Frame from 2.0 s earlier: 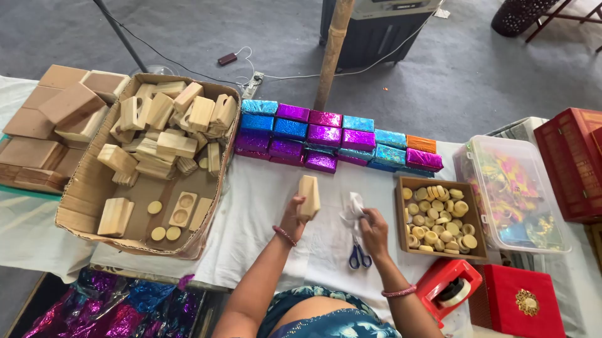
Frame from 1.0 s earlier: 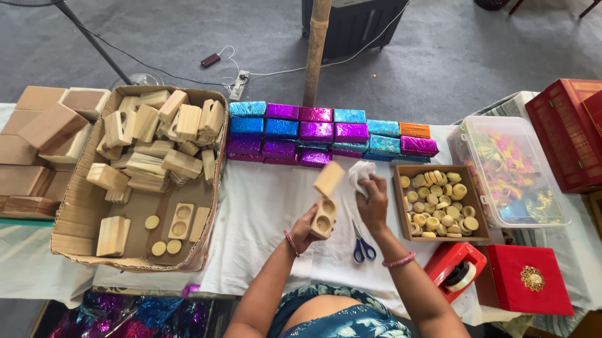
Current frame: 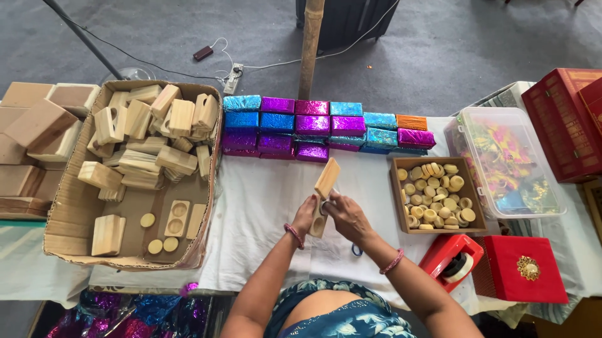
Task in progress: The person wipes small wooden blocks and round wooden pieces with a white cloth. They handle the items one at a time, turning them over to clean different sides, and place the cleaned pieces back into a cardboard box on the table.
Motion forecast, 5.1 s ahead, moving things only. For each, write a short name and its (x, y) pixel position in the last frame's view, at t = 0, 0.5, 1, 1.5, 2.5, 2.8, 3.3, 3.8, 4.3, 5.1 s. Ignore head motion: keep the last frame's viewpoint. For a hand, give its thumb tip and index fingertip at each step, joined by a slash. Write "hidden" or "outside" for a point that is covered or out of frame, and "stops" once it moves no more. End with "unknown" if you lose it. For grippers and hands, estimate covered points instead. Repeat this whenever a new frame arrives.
wooden two-hole box with swivel lid: (322, 199) (311, 190) (317, 191) (321, 204) (331, 217) (330, 216) (320, 198) (315, 191) (310, 184) (319, 189)
white wiping cloth: (328, 203) (315, 218) (330, 216) (324, 216) (337, 189) (340, 187) (321, 205) (319, 207) (324, 207) (320, 216)
left hand: (313, 195)/(323, 195) (301, 189)/(309, 186) (308, 193)/(312, 185) (315, 202)/(320, 197) (327, 211)/(332, 199) (325, 209)/(330, 197) (313, 195)/(320, 189) (308, 193)/(317, 189) (306, 188)/(300, 175) (324, 202)/(312, 186)
right hand: (326, 213)/(322, 204) (320, 218)/(317, 211) (324, 209)/(318, 208) (327, 215)/(325, 209) (336, 204)/(334, 193) (341, 200)/(336, 189) (325, 212)/(325, 204) (324, 208)/(319, 199) (324, 208)/(319, 204) (327, 233)/(328, 221)

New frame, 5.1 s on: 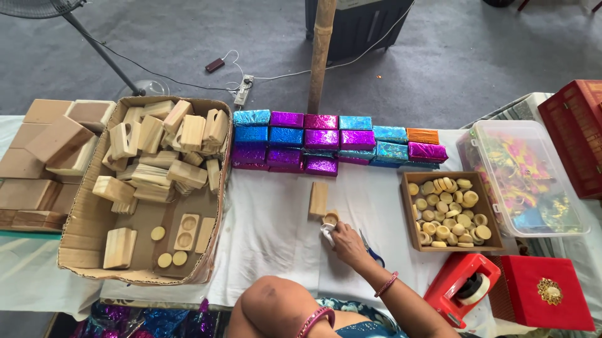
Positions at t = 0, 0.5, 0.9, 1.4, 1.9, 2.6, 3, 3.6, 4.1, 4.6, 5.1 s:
wooden two-hole box with swivel lid: (324, 208) (324, 208) (324, 208) (319, 198) (323, 204) (315, 200) (321, 207) (317, 209) (325, 207) (314, 202) (314, 201)
white wiping cloth: (327, 232) (328, 230) (330, 234) (324, 227) (337, 219) (318, 226) (326, 230) (325, 214) (328, 220) (331, 235) (319, 247)
left hand: (328, 225)/(316, 208) (338, 238)/(324, 221) (351, 243)/(335, 225) (312, 204)/(330, 209) (311, 207)/(319, 203) (306, 207)/(316, 204) (311, 210)/(312, 199) (306, 205)/(319, 200) (316, 209)/(322, 202) (307, 206)/(314, 199) (306, 207)/(313, 201)
right hand: (335, 250)/(336, 237) (335, 247)/(336, 238) (335, 248)/(337, 238) (324, 245)/(323, 227) (332, 213)/(333, 215) (323, 237)/(321, 226) (327, 239)/(324, 234) (330, 227)/(323, 218) (332, 221)/(330, 214) (327, 228)/(323, 224) (323, 237)/(319, 232)

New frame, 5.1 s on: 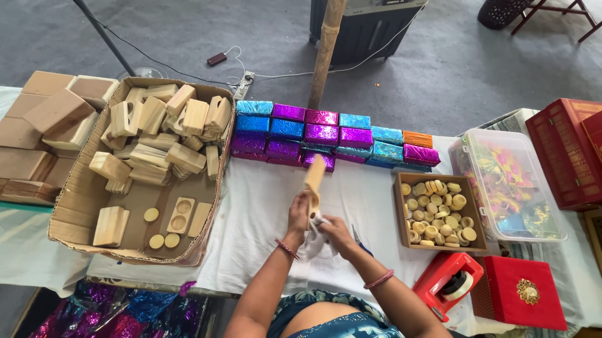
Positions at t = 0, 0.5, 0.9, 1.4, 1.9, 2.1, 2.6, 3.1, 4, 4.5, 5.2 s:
wooden two-hole box with swivel lid: (313, 190) (313, 195) (327, 205) (326, 201) (329, 204) (332, 216) (328, 210) (319, 195) (318, 192) (311, 193) (305, 196)
white wiping cloth: (315, 235) (330, 211) (339, 205) (332, 205) (340, 208) (359, 188) (348, 189) (334, 213) (319, 222) (317, 230) (324, 226)
left hand: (306, 195)/(312, 190) (316, 195)/(317, 196) (331, 219)/(326, 205) (324, 212)/(321, 199) (327, 214)/(330, 202) (323, 209)/(330, 202) (321, 204)/(334, 202) (312, 196)/(322, 189) (304, 193)/(325, 196) (300, 191)/(315, 195) (303, 195)/(297, 195)
right hand: (320, 226)/(316, 220) (332, 217)/(332, 206) (340, 202)/(336, 199) (335, 209)/(331, 200) (341, 212)/(337, 204) (355, 200)/(359, 192) (347, 208)/(338, 193) (341, 217)/(335, 211) (320, 238)/(316, 229) (320, 247)/(310, 245) (322, 237)/(318, 229)

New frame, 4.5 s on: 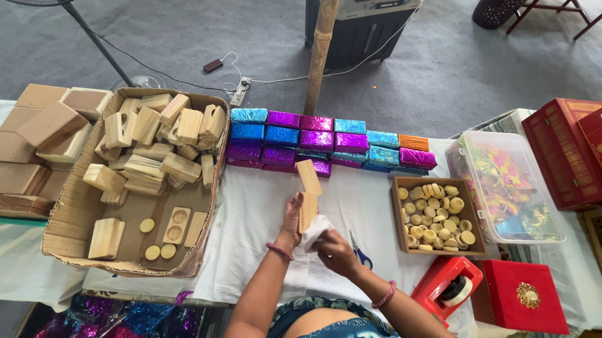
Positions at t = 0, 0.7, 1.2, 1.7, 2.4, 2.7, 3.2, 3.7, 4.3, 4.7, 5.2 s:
wooden two-hole box with swivel lid: (309, 195) (303, 199) (330, 200) (330, 197) (328, 197) (329, 193) (318, 193) (323, 213) (302, 217) (312, 216) (315, 218)
white wiping cloth: (315, 233) (322, 228) (332, 215) (333, 206) (325, 220) (327, 214) (319, 214) (351, 197) (362, 216) stops
left hand: (298, 193)/(313, 197) (301, 198)/(295, 197) (322, 204)/(322, 193) (320, 200)/(324, 194) (319, 200)/(317, 189) (319, 199)/(324, 193) (303, 197)/(325, 198) (317, 212)/(324, 207) (302, 218)/(302, 217) (313, 215)/(315, 220) (315, 216)/(317, 221)
right hand: (318, 250)/(309, 248) (320, 240)/(316, 232) (331, 211)/(337, 206) (332, 213)/(330, 209) (325, 225)/(324, 219) (330, 213)/(330, 207) (323, 223)/(320, 215) (354, 201)/(355, 191) (434, 189)/(436, 172) (433, 188)/(438, 178) (405, 191)/(411, 187)

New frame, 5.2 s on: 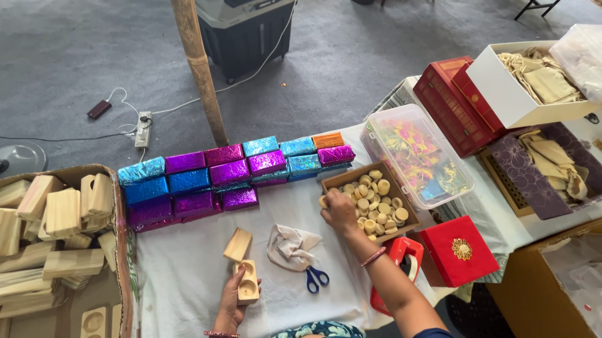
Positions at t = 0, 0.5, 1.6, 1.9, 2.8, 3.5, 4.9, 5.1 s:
wooden two-hole box with swivel lid: (244, 268) (240, 270) (245, 255) (246, 251) (247, 244) (256, 244) (245, 254) (238, 253)
white wiping cloth: (293, 247) (293, 247) (244, 267) (262, 266) (244, 273) (261, 246) (249, 264) (249, 269)
round wooden disc: (324, 201) hidden (306, 253) stops
round wooden disc: hidden (345, 195) (316, 239) stops
left hand: (242, 267)/(248, 268) (239, 270)/(245, 270) (234, 255)/(245, 250) (240, 257)/(238, 248) (238, 249)/(243, 243) (248, 250)/(251, 243) (238, 264)/(244, 255) (231, 264)/(238, 254)
right hand: (325, 206)/(329, 201) (346, 201)/(350, 196) (252, 273)/(242, 266) (255, 263)/(254, 262) (253, 286)/(248, 279) (262, 267)/(258, 259) (253, 274)/(249, 262) (244, 268)/(239, 266)

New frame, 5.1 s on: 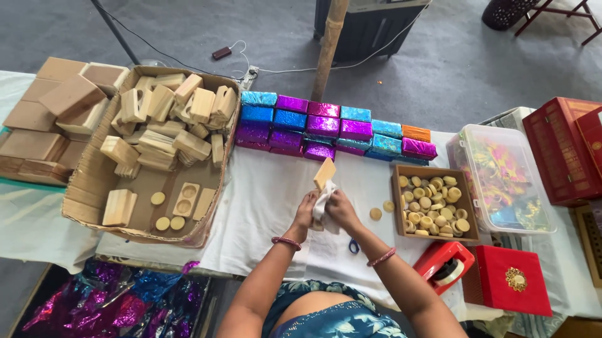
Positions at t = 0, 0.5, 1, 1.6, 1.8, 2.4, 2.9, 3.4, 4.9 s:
wooden two-hole box with swivel lid: (321, 190) (311, 192) (298, 162) (309, 176) (309, 176) (321, 178) (310, 188) (311, 204) (313, 187)
white wiping cloth: (325, 206) (307, 209) (306, 240) (307, 198) (306, 218) (319, 195) (312, 213) (330, 177) (330, 181)
left hand: (313, 195)/(319, 192) (301, 192)/(311, 191) (292, 163)/(296, 162) (301, 180)/(306, 177) (300, 184)/(305, 179) (312, 185)/(314, 175) (304, 180)/(308, 177) (322, 193)/(323, 179) (312, 191)/(319, 182)
right hand: (323, 202)/(319, 199) (314, 221)/(305, 214) (317, 245)/(313, 244) (310, 208)/(306, 201) (308, 209)/(305, 200) (319, 202)/(317, 195) (313, 211)/(313, 209) (329, 180)/(336, 170) (331, 190)/(331, 186)

